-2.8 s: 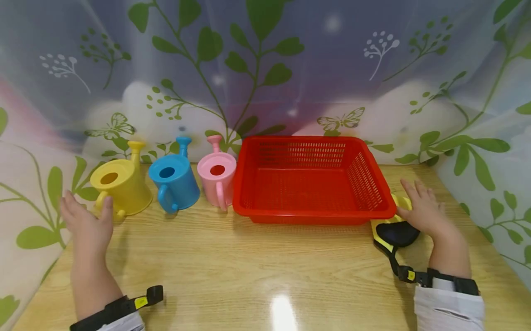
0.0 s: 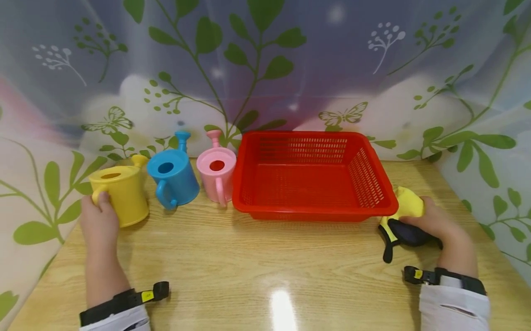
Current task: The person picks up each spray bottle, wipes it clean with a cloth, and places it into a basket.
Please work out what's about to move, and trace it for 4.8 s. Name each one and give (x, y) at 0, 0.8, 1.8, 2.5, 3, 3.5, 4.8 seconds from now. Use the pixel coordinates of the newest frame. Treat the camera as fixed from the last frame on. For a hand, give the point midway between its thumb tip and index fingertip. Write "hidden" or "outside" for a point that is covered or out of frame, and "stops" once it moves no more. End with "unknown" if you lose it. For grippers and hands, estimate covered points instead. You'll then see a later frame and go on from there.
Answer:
yellow watering can: (122, 193) (96, 184) (182, 155) (266, 156) (274, 158) (274, 161) (276, 163)
yellow and black cloth: (405, 219) (441, 195) (449, 152) (350, 154) (307, 164) (299, 166) (305, 178)
left hand: (110, 194) (79, 190) (146, 162) (232, 145) (248, 148) (248, 151) (253, 150)
right hand: (403, 206) (450, 187) (456, 151) (355, 150) (311, 145) (300, 140) (277, 159)

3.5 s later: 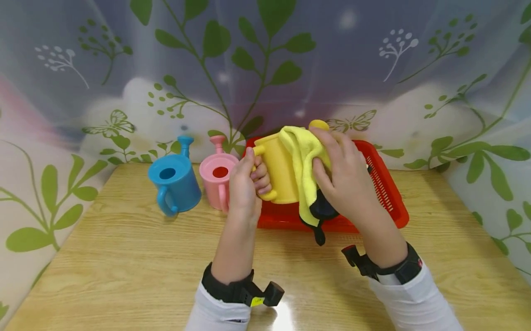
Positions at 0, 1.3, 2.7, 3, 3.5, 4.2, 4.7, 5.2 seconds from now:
yellow and black cloth: (309, 175) (316, 187) (320, 189) (321, 173) (315, 166) (321, 186) (327, 201) (329, 200)
right hand: (309, 147) (285, 167) (290, 179) (295, 156) (290, 146) (295, 177) (299, 195) (303, 195)

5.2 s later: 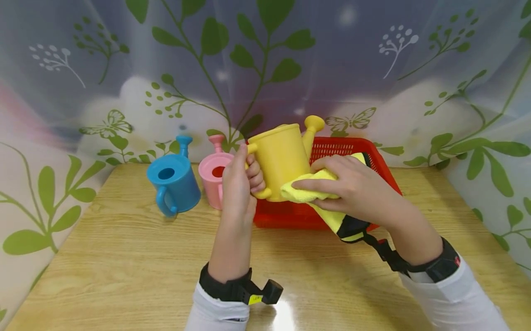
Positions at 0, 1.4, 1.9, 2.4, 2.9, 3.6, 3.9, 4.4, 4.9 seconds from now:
yellow and black cloth: (330, 199) (312, 159) (316, 168) (315, 187) (316, 194) (321, 192) (317, 185) (311, 169) (313, 154)
right hand: (304, 194) (297, 130) (298, 145) (295, 169) (299, 190) (305, 181) (299, 170) (292, 144) (299, 122)

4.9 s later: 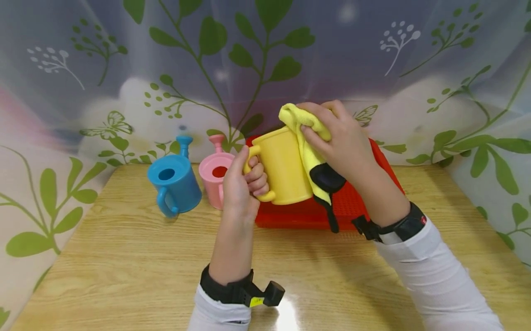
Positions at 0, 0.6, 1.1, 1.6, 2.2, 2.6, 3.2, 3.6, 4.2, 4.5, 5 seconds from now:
yellow watering can: (283, 165) (282, 165) (281, 164) (274, 158) (275, 158) (275, 159) (283, 164) (284, 166) (283, 164) (280, 162) (273, 159)
yellow and black cloth: (313, 154) (313, 162) (318, 175) (321, 189) (329, 198) (326, 192) (317, 167) (317, 156) (318, 161) (318, 170) (318, 190)
right hand: (299, 122) (297, 134) (299, 154) (303, 175) (311, 188) (308, 176) (300, 142) (302, 123) (303, 129) (304, 139) (306, 161)

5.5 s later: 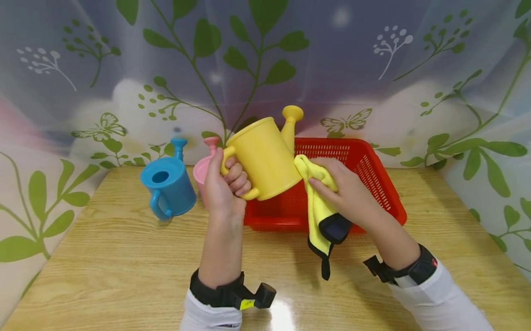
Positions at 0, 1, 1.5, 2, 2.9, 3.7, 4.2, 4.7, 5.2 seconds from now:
yellow watering can: (265, 158) (275, 162) (278, 163) (280, 166) (271, 158) (270, 156) (275, 160) (284, 167) (284, 168)
yellow and black cloth: (322, 202) (322, 183) (316, 163) (319, 162) (322, 185) (335, 202) (328, 185) (330, 169) (336, 169)
left hand: (227, 159) (236, 160) (239, 160) (244, 160) (232, 159) (228, 159) (235, 159) (246, 160) (246, 160)
right hand: (307, 173) (306, 149) (301, 127) (304, 126) (302, 149) (313, 165) (308, 148) (315, 134) (323, 135)

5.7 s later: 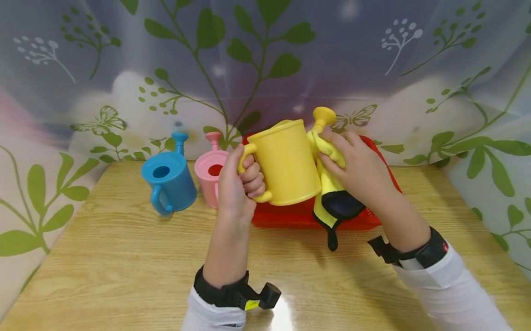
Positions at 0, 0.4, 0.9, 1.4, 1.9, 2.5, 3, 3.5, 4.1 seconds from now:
yellow watering can: (285, 163) (276, 157) (270, 155) (274, 157) (275, 156) (278, 151) (280, 152) (283, 155) (284, 160)
yellow and black cloth: (333, 183) (331, 195) (338, 211) (356, 204) (367, 203) stops
left hand: (246, 156) (236, 156) (230, 156) (242, 155) (249, 159) (267, 165) (282, 172) (290, 179) (293, 182)
right hand: (318, 148) (314, 159) (318, 175) (347, 168) (358, 165) (357, 166) (360, 165) (361, 163) (357, 164)

